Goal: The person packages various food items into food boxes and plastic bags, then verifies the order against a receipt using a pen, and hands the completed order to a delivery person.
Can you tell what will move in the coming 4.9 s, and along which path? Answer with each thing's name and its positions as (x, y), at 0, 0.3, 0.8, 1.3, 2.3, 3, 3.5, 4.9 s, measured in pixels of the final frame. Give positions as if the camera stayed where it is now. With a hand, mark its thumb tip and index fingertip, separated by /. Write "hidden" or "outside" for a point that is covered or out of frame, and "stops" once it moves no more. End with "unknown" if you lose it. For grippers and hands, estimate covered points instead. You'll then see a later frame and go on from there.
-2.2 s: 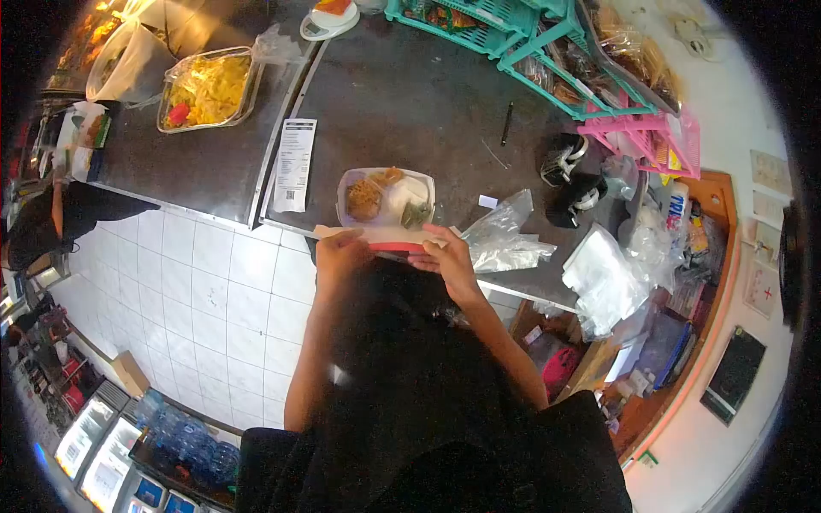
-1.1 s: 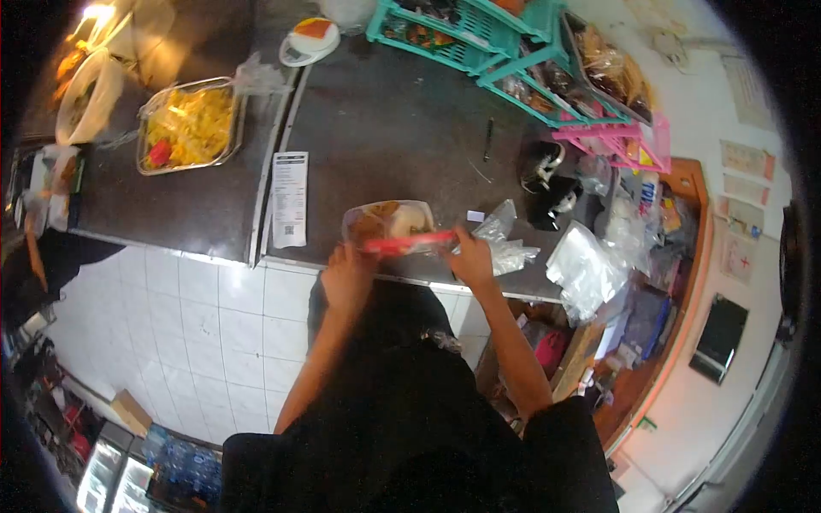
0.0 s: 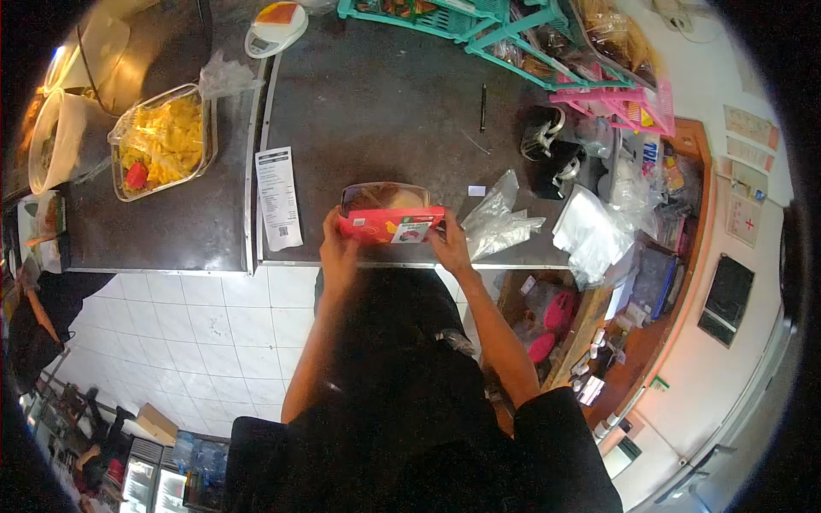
red cardboard food box: (389, 218) (390, 215) (385, 210) (390, 214) (389, 214) (381, 217) (398, 209) (382, 199)
crumpled clear plastic bag with white contents: (498, 221) (498, 221) (498, 221) (498, 221) (498, 221) (498, 221) (498, 221) (532, 218)
left hand: (357, 234)/(337, 208) (353, 229)/(338, 204) (351, 225)/(334, 208) (386, 238)/(396, 192) (380, 238)/(392, 192) (392, 238)/(394, 198) (394, 237)/(396, 194) (527, 208)/(515, 210)
right hand: (430, 231)/(437, 211) (430, 223)/(441, 203) (420, 219)/(429, 205) (413, 223)/(411, 187) (548, 202)/(544, 199) (392, 191)/(396, 175) (417, 215)/(446, 186) (684, 251)/(687, 247)

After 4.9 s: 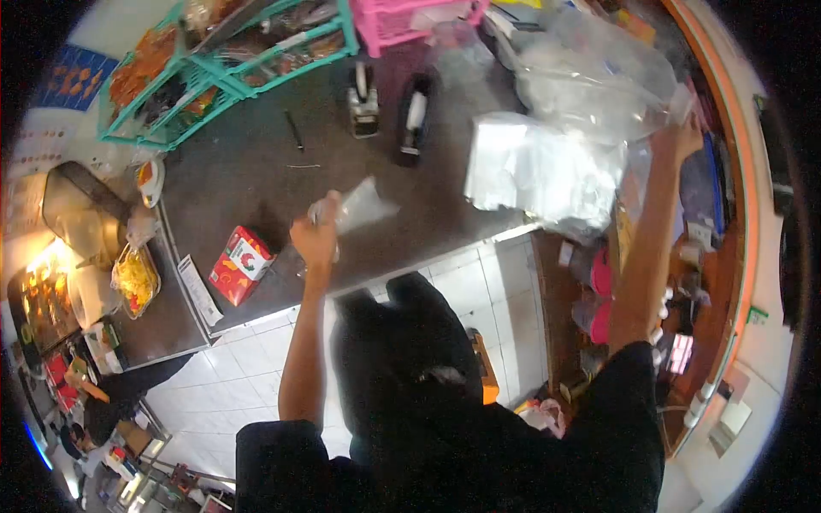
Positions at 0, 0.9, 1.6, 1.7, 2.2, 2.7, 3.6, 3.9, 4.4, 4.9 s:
clear plastic carrier bag: hidden (536, 310) (178, 371) (185, 360) (183, 391) (173, 385) (194, 368) (197, 359) (196, 363) (191, 353)
left hand: (325, 207)/(324, 215) (507, 305)/(514, 267) (178, 403)/(152, 395) (227, 400)/(202, 379) (196, 404)/(192, 396) (196, 407)/(189, 404) (177, 381)/(175, 388) (188, 377)/(183, 379) (189, 381)/(184, 382) (204, 386)/(196, 370)
right hand: (672, 98)/(675, 90) (587, 278)/(579, 288) (242, 329)/(242, 326) (226, 342)/(236, 344) (196, 398)/(199, 395) (194, 402)/(186, 391) (225, 350)/(221, 348) (216, 339)/(222, 350) (207, 343)/(209, 336) (200, 339)/(180, 308)

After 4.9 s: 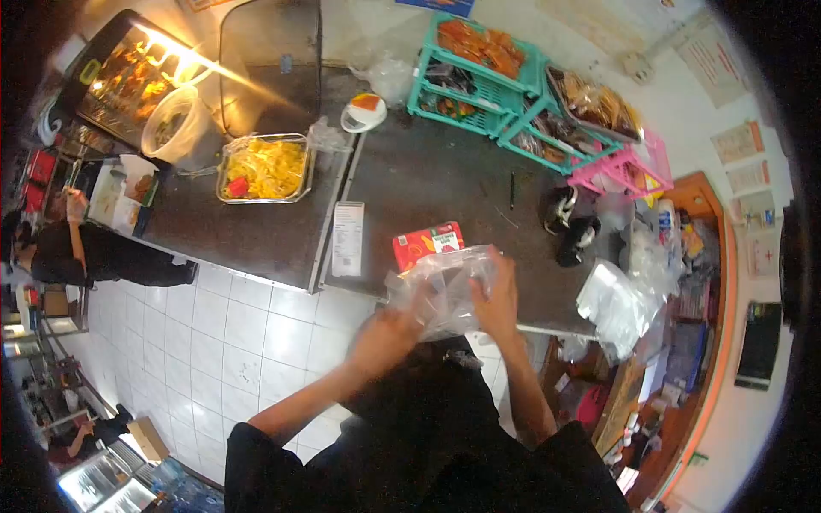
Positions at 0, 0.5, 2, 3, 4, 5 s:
red cardboard food box: (428, 246) (428, 246) (437, 235) (449, 277) (454, 255) (427, 263)
clear plastic carrier bag: (443, 290) (361, 284) (420, 284) (448, 298) (456, 260) (440, 271)
left hand: (407, 329)/(431, 309) (343, 336)/(347, 314) (425, 268)/(421, 236) (422, 257)/(421, 260) (426, 259)/(427, 244) (459, 229)/(459, 225)
right hand: (469, 285)/(489, 250) (354, 312)/(351, 254) (428, 259)/(451, 217) (456, 301)/(446, 255) (454, 274)/(466, 227) (476, 298)/(470, 278)

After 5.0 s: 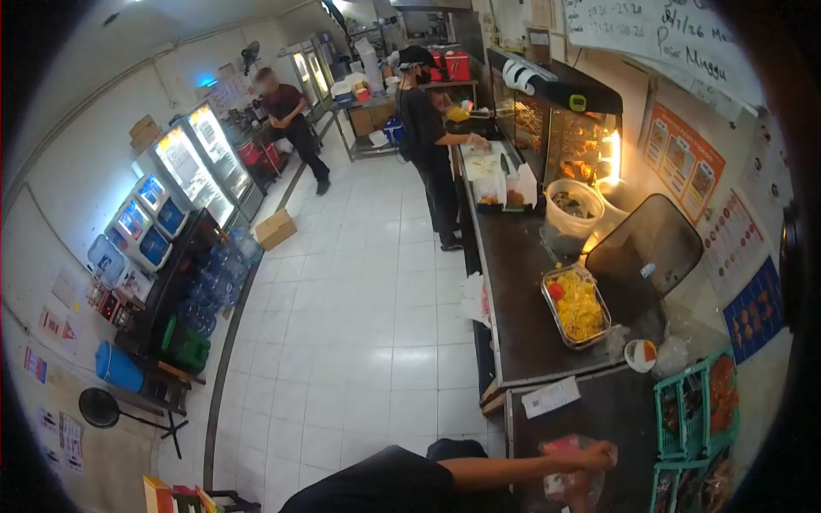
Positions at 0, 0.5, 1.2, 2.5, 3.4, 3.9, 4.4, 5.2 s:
red cardboard food box: (568, 459) (602, 489) (585, 498) (607, 496) (600, 482) (587, 469) (588, 473) (590, 510)
clear plastic carrier bag: (573, 468) (601, 489) (586, 490) (604, 497) (604, 482) (586, 476) (574, 492) outside
left hand: (613, 461)/(613, 461) (619, 462)/(615, 465) (595, 473)/(599, 455) (613, 479)/(633, 462) (612, 480)/(630, 467) (550, 496)/(571, 458) outside/(568, 504) outside
right hand: (558, 502)/(568, 493) outside unknown

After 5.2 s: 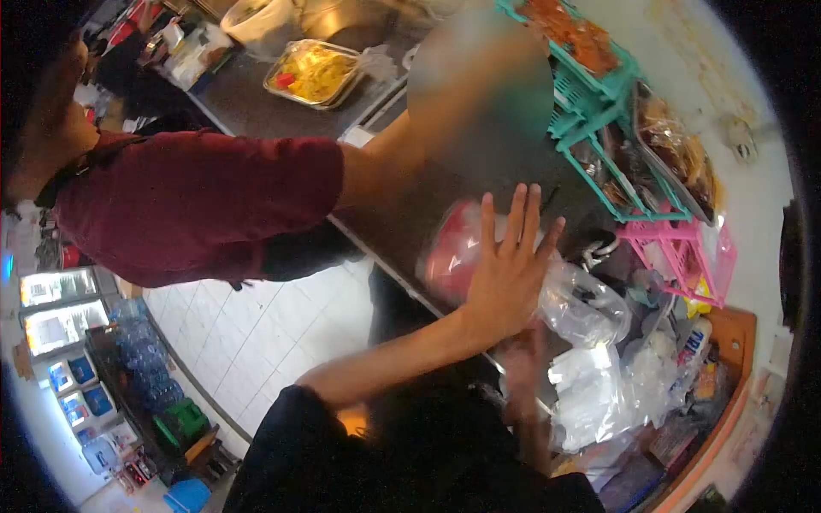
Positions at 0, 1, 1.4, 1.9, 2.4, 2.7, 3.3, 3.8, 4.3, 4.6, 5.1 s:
red cardboard food box: (462, 250) (478, 295) (476, 285) (466, 284) (482, 282) (476, 278) (465, 292) stops
clear plastic carrier bag: (481, 259) (473, 297) (478, 294) (467, 287) (479, 297) (474, 297) (474, 280) (474, 272) stops
thin white zip tie: hidden hidden (540, 229) (536, 275) hidden hidden hidden hidden hidden hidden hidden
left hand: (539, 282)/(564, 229) (460, 279)/(470, 266) (459, 286)/(469, 266) (460, 277)/(463, 271) (478, 294)/(485, 278) (468, 287)/(477, 275) (470, 266)/(466, 250) (473, 265)/(471, 254) (474, 263)/(473, 254) (470, 262)/(466, 253) (473, 257)/(466, 252)
right hand: (529, 328)/(516, 309) (551, 256)/(553, 251) (529, 234)/(535, 233) (540, 273)/(538, 267) (495, 275)/(497, 269) (484, 275)/(484, 267) (473, 295)/(475, 287) (474, 289)/(474, 280) (470, 284)/(475, 278) (469, 285)/(473, 280) (466, 276)/(467, 271)

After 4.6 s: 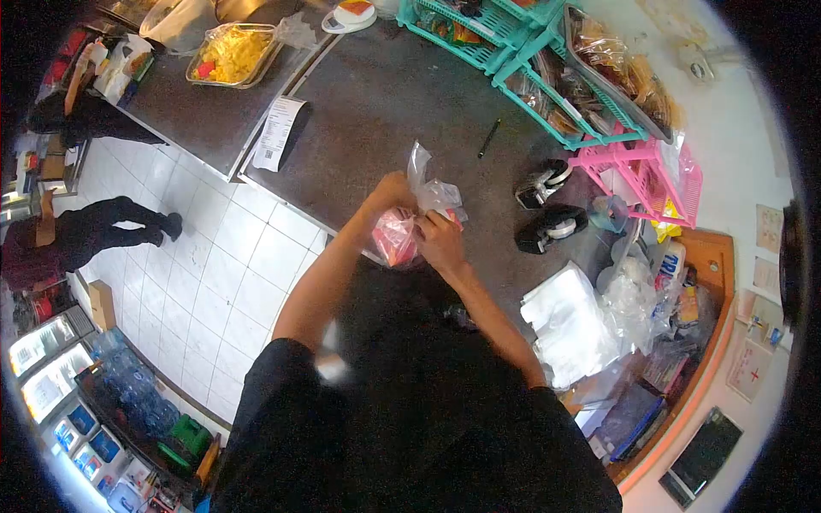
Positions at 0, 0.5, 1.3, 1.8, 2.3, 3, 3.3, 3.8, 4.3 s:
red cardboard food box: (409, 235) (410, 235) (399, 212) (392, 204) (384, 195) (387, 185) (388, 190) (376, 187) (403, 199)
clear plastic carrier bag: (417, 215) (420, 217) (402, 198) (382, 202) (378, 191) (383, 198) (386, 199) (373, 194) (389, 202)
white paper receipt: (277, 133) (277, 133) (277, 133) (277, 133) (277, 133) (277, 133) (277, 133) (277, 120) (488, 163)
left hand: (414, 209)/(408, 201) (415, 203)/(408, 200) (397, 194)/(391, 185) (368, 193)/(369, 188) (369, 185)/(368, 187) (361, 215)/(375, 203) (377, 210)/(385, 209) (273, 114)/(256, 117) (486, 167)/(504, 154)
right hand: (414, 231)/(419, 226) (411, 223)/(411, 218) (406, 209)/(413, 207) (426, 211)/(430, 207) (389, 196)/(392, 194) (381, 171)/(386, 166) (393, 176)/(397, 166) (391, 168)/(392, 162) (548, 244)/(549, 246)

